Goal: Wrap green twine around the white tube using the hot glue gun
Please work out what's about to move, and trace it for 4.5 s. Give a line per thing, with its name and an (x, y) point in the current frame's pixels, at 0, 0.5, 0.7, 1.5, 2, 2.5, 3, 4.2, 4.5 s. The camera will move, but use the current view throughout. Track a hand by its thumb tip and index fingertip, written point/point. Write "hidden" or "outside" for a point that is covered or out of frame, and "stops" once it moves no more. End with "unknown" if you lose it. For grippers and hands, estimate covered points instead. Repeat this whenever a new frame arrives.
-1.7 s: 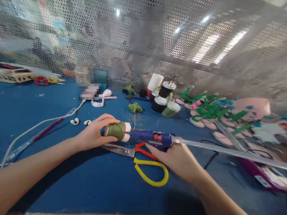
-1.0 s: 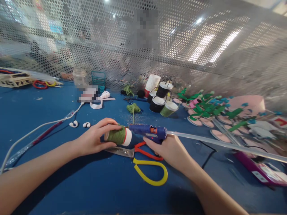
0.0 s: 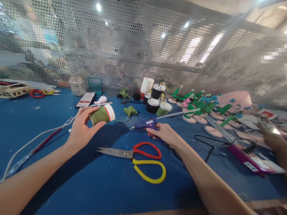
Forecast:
white tube wrapped in green twine: (102, 115) (125, 144) (128, 148) (127, 151) (126, 152) (128, 155) (129, 153) (121, 136) (122, 138)
blue hot glue gun: (147, 124) (152, 127) stops
left hand: (103, 120)/(100, 108) (117, 150)/(127, 142) (117, 152)/(131, 151) (121, 158)/(128, 140) (123, 159)/(124, 141) (123, 166)/(127, 143) (121, 164)/(127, 145) (118, 145)/(118, 129) (121, 150)/(120, 128)
right hand: (145, 129)/(151, 133) (139, 126)/(131, 133) (132, 125)/(123, 141) (133, 124)/(134, 127) (140, 117)/(141, 121) (134, 122)/(136, 127) (129, 127)/(133, 132) (133, 123)/(135, 135) (127, 131)/(130, 137)

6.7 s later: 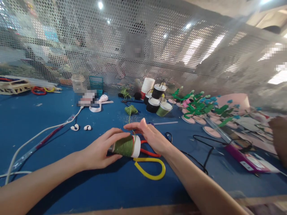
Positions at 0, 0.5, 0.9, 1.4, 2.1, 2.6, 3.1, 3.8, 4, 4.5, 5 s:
white tube wrapped in green twine: (127, 146) (128, 151) (123, 139) (121, 135) (119, 131) (119, 131) (119, 131) (121, 134) stops
blue hot glue gun: (152, 125) (148, 127) (147, 127) (148, 123) (153, 130) (153, 137) (153, 137) (153, 134) stops
left hand: (119, 153)/(130, 135) (120, 159)/(130, 140) (117, 145)/(122, 130) (114, 142)/(120, 127) (114, 137)/(119, 124) (115, 137)/(119, 123) (115, 137)/(118, 122) (114, 138)/(123, 128) (113, 137)/(123, 128) (113, 137)/(124, 130) (112, 138)/(122, 127)
right hand: (141, 117)/(123, 129) (132, 115)/(126, 122) (154, 132)/(153, 132) (154, 131)/(153, 125) (145, 135)/(148, 139) (145, 140)/(150, 145) (145, 142)/(150, 145) (149, 137)/(150, 143) stops

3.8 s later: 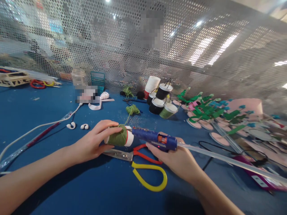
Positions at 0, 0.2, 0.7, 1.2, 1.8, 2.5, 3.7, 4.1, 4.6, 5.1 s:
white tube wrapped in green twine: (120, 136) (120, 135) (121, 137) (119, 136) (118, 132) (120, 136) (119, 134) (118, 133) (118, 132) (117, 129)
blue hot glue gun: (156, 139) (156, 139) (156, 139) (156, 139) (155, 143) (157, 138) (157, 139) (156, 140) (160, 124) (150, 122)
left hand: (111, 140)/(122, 130) (111, 139)/(122, 130) (111, 139)/(123, 132) (110, 139)/(121, 129) (112, 138)/(119, 124) (111, 139)/(122, 130) (109, 137)/(122, 130) (110, 137)/(119, 127) (110, 136)/(119, 126) (110, 135)/(118, 124)
right hand: (151, 142)/(152, 149) (151, 143)/(152, 151) (150, 143)/(152, 149) (151, 143)/(152, 151) (147, 147)/(153, 154) (150, 142)/(152, 149) (151, 143)/(150, 150) (148, 146)/(149, 150) (154, 131)/(159, 137) (150, 124)/(158, 132)

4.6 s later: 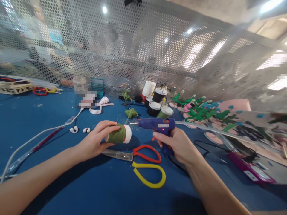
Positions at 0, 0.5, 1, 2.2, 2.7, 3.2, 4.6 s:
white tube wrapped in green twine: (119, 134) (118, 131) (125, 141) (126, 151) (128, 154) (130, 152) (123, 138)
blue hot glue gun: (157, 125) (149, 125) (161, 131) stops
left hand: (112, 138)/(120, 128) (112, 137)/(119, 126) (113, 143)/(127, 138) (120, 158)/(123, 139) (121, 165)/(126, 143) (121, 161)/(128, 144) (120, 156)/(122, 130)
right hand: (152, 132)/(157, 137) (148, 126)/(156, 133) (136, 120)/(128, 135) (138, 119)/(140, 124) (133, 122)/(137, 128) (130, 127)/(134, 133) (130, 136)/(134, 141)

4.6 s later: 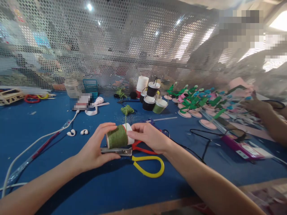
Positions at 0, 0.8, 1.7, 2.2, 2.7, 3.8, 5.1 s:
white tube wrapped in green twine: (120, 136) (124, 148) (119, 141) (118, 138) (117, 137) (115, 135) (118, 139)
blue hot glue gun: (152, 124) (152, 124) (146, 124) (149, 115) (148, 127) (148, 135) (149, 131)
left hand: (119, 153)/(118, 128) (122, 157)/(124, 137) (118, 146)/(119, 130) (117, 146)/(118, 131) (114, 143)/(117, 129) (115, 141)/(115, 126) (113, 144)/(119, 133)
right hand: (125, 133)/(131, 137) (131, 117)/(121, 126) (152, 124)/(153, 127) (152, 124)/(151, 120) (144, 135)/(148, 138) (146, 140)/(146, 142) (147, 135)/(148, 139)

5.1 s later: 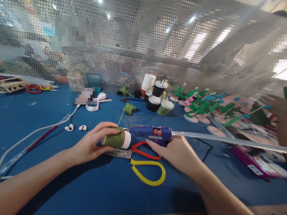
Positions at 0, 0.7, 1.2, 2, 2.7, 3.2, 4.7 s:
blue hot glue gun: (152, 133) (150, 138) (151, 136) (150, 129) (148, 122) (153, 125) (153, 125)
left hand: (111, 143)/(119, 132) (113, 141)/(115, 126) (113, 143)/(116, 127) (112, 144)/(118, 130) (111, 140)/(116, 127) (111, 143)/(118, 131) (116, 154)/(120, 135)
right hand: (149, 138)/(149, 142) (148, 143)/(147, 145) (149, 142)/(148, 145) (145, 136)/(150, 141) (147, 125)/(150, 127) (113, 117)/(118, 129) (118, 121)/(126, 127)

